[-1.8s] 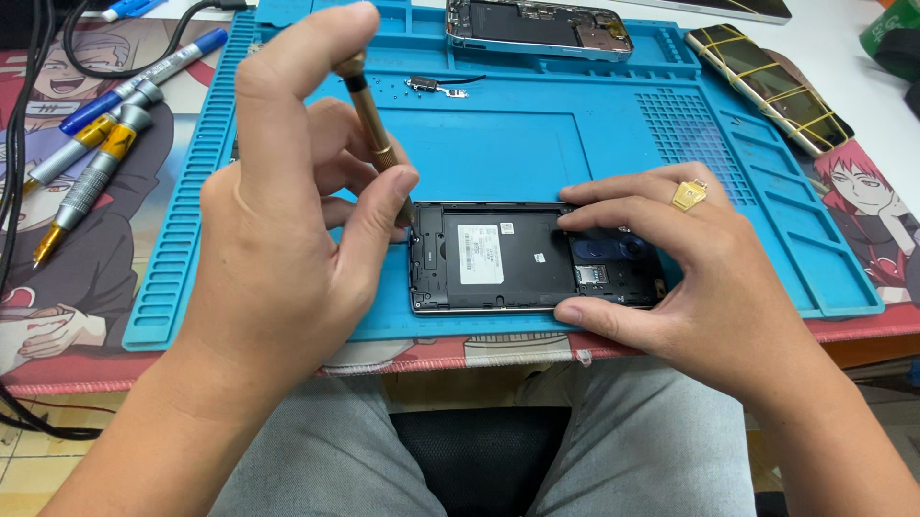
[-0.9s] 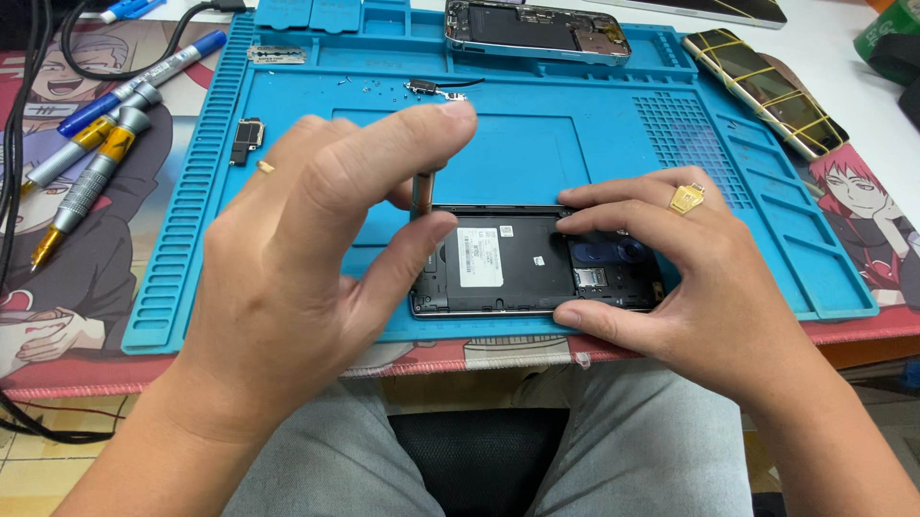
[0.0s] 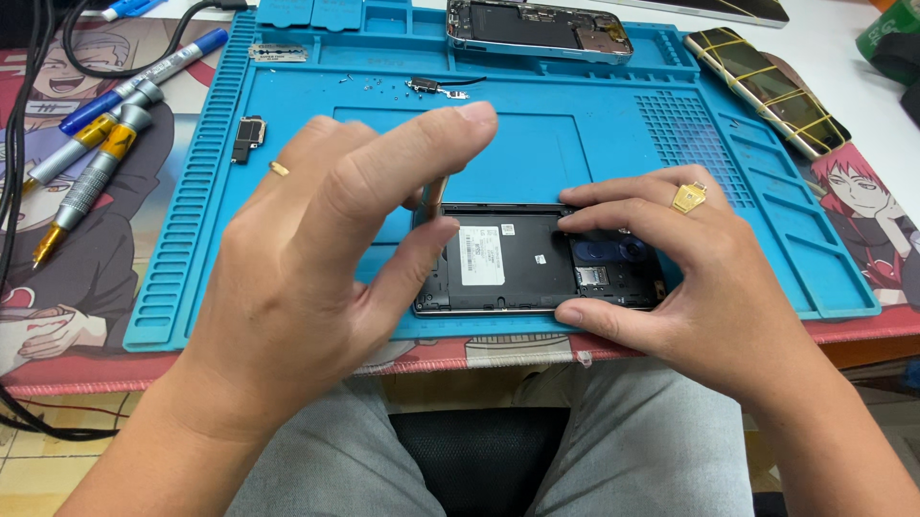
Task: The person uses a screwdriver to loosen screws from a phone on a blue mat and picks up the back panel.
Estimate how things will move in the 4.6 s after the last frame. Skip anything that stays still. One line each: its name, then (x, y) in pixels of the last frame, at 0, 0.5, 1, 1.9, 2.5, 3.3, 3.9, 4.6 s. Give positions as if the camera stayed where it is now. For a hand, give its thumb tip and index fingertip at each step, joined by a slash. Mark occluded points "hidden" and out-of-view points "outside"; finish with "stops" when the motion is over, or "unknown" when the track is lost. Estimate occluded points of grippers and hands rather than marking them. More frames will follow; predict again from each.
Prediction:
gold precision screwdriver: (430, 198) (337, 108) (274, 67) (351, 153) (364, 170) (417, 192) (414, 215) (408, 202)
left hand: (444, 210)/(464, 123) (371, 146)/(274, 1) (306, 74)/(270, 44) (389, 187)/(300, 37) (401, 194)/(328, 46) (409, 216)/(436, 114) (424, 226)/(445, 144) (423, 223)/(430, 127)

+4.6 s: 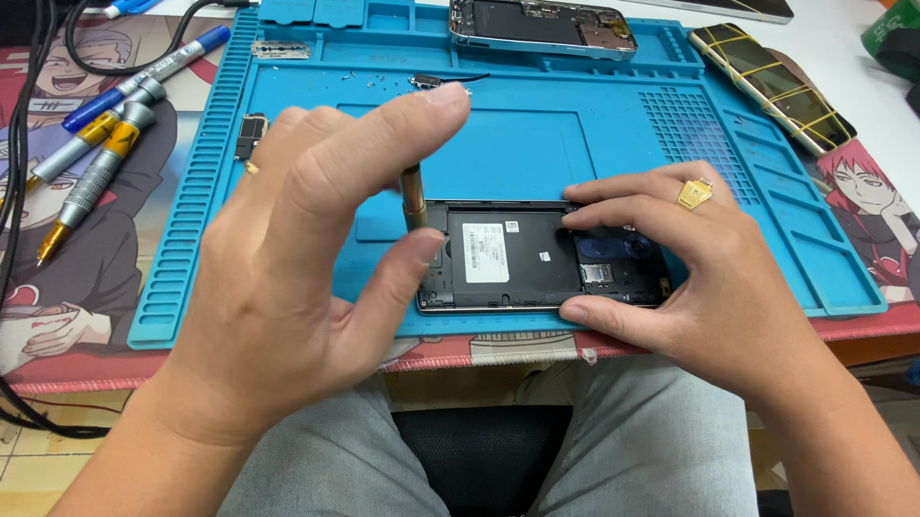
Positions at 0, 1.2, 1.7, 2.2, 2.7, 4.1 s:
gold precision screwdriver: (413, 197) (300, 98) (388, 195) (428, 203) (435, 233) (404, 209)
left hand: (427, 219)/(436, 121) (350, 101)/(302, 48) (436, 224)/(353, 83) (441, 244)/(432, 117) (446, 254)/(449, 166) (432, 232)/(356, 87)

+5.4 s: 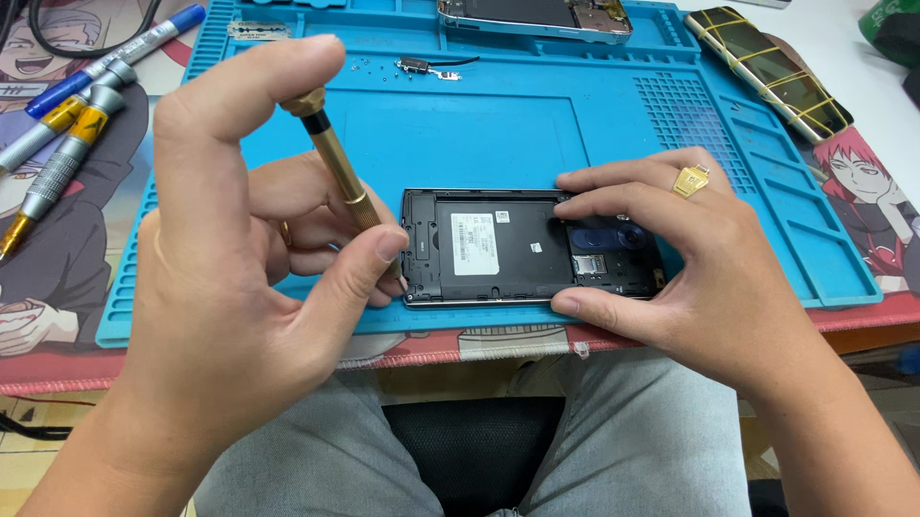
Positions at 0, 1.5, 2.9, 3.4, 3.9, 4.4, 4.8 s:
gold precision screwdriver: (354, 194) (401, 258) (233, 73) (206, 76) (169, 66) (325, 124) (337, 127)
opened smartphone with white label: (532, 247) (532, 246) (530, 247) (533, 247) (534, 242) (584, 198) (630, 153)
black plastic back panel: (535, 247) (535, 246) (533, 247) (535, 247) (537, 242) (587, 198) (633, 152)
left hand: (394, 223)/(305, 60) (409, 276)/(423, 200) (260, 86)/(218, 30) (230, 64)/(200, 55) (210, 60)/(178, 47) (354, 162)/(334, 116) (363, 167)/(352, 119)
right hand: (553, 301)/(560, 220) (551, 299)/(559, 221) (553, 300)/(558, 220) (555, 301)/(563, 205) (580, 304)/(556, 168) (673, 190)/(675, 91) (729, 95)/(761, 26)

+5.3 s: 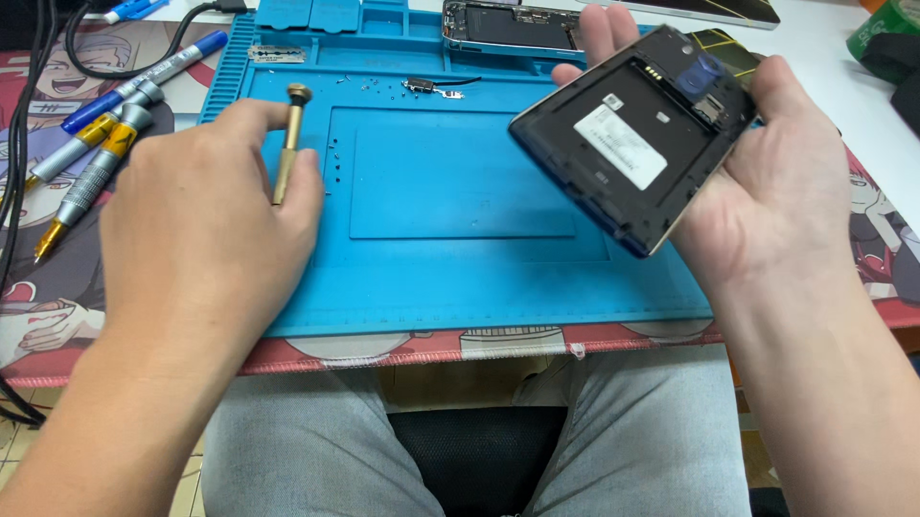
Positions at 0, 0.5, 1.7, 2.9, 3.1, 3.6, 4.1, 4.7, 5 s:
gold precision screwdriver: (286, 162) (271, 183) (343, 73) (471, 205) (474, 206) (483, 208) (492, 211) (395, 145) (247, 70)
opened smartphone with white label: (640, 136) (614, 162) (553, 216) (552, 279) (553, 281) (554, 283) (553, 282) (552, 274) (541, 263)
black plastic back panel: (643, 134) (614, 160) (553, 213) (551, 275) (551, 277) (553, 279) (551, 279) (551, 271) (541, 260)
left hand: (306, 159)/(290, 129) (283, 177)/(261, 139) (346, 45)/(297, 42) (494, 214)/(484, 141) (487, 219)/(489, 154) (487, 215)/(503, 152) (485, 211)/(501, 143) (437, 170)/(334, 63) (274, 65)/(239, 41)
right hand: (775, 62)/(637, 29) (715, 70)/(591, 31) (535, 132)/(552, 78) (487, 167)/(494, 147) (487, 169)/(495, 148) (487, 170)/(502, 162) (488, 171)/(502, 161) (495, 174)/(494, 137) (501, 166)/(501, 128)

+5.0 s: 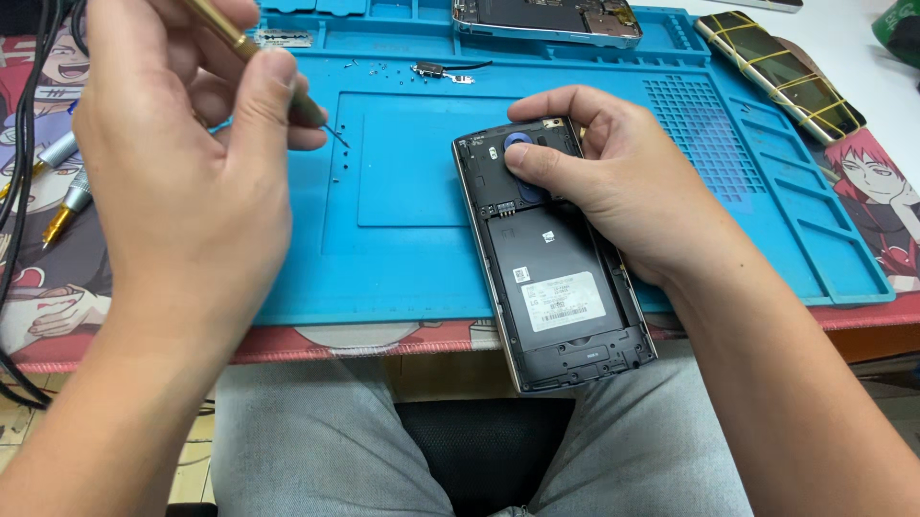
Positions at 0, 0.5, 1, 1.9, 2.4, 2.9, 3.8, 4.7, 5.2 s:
gold precision screwdriver: (247, 50) (241, 36) (279, 147) (272, 187) stops
opened smartphone with white label: (549, 254) (544, 250) (533, 227) (547, 193) (588, 154) (599, 162) (601, 159) (568, 165) (570, 158)
black plastic back panel: (549, 251) (545, 247) (533, 224) (549, 189) (581, 151) (592, 159) (591, 156) (563, 159) (560, 148)
left hand: (275, 47)/(238, 21) (259, 27)/(238, 16) (284, 156)/(271, 145) (520, 327)/(513, 285) (625, 310)/(593, 253) (598, 340)/(592, 283) (650, 311)/(576, 268) (513, 231)/(480, 238) (507, 190)/(483, 214)
right hand: (509, 154)/(509, 115) (515, 146)/(516, 109) (536, 127)/(531, 86) (608, 95)/(588, 67) (624, 71)/(548, 67) (640, 84)/(505, 133) (637, 78)/(489, 146) (647, 82)/(609, 25) (641, 85)/(620, 24)

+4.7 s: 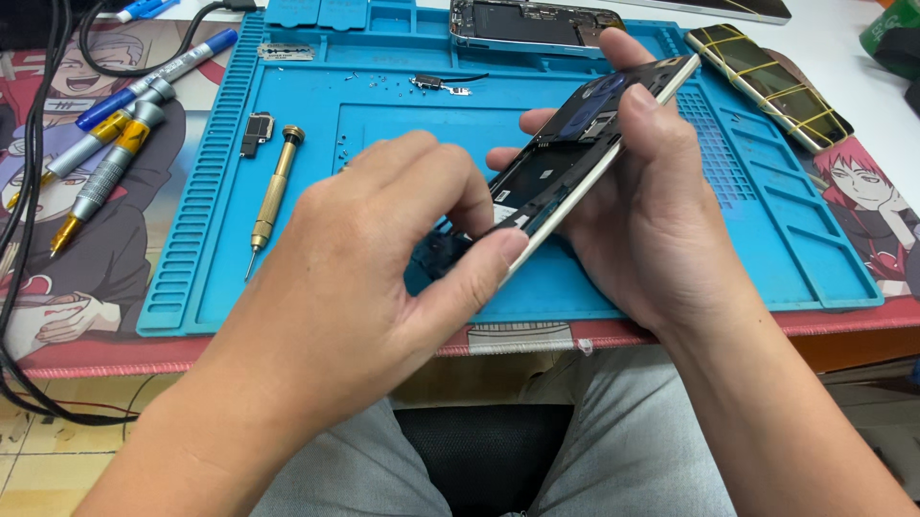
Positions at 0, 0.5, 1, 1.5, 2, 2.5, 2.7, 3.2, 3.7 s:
opened smartphone with white label: (561, 175) (564, 169) (566, 177) (576, 184) (561, 182) (570, 183) (567, 178) (572, 204) (601, 205)
black plastic back panel: (556, 169) (553, 159) (546, 147) (566, 158) (545, 127) (558, 131) (550, 104) (520, 87) (397, 74)
left hand: (508, 239)/(477, 246) (502, 200)/(479, 223) (484, 166)/(443, 212) (520, 212)/(474, 213) (439, 138)/(462, 140) (467, 160)/(473, 155) (459, 107)/(447, 119) (434, 95)/(429, 89) (291, 14)/(287, 9)
right hand: (635, 97)/(600, 42) (630, 100)/(610, 41) (628, 107)/(608, 58) (644, 116)/(617, 55) (646, 101)/(596, 60) (669, 92)/(596, 75) (675, 87)/(596, 84) (651, 93)/(578, 62) (650, 87)/(561, 61)

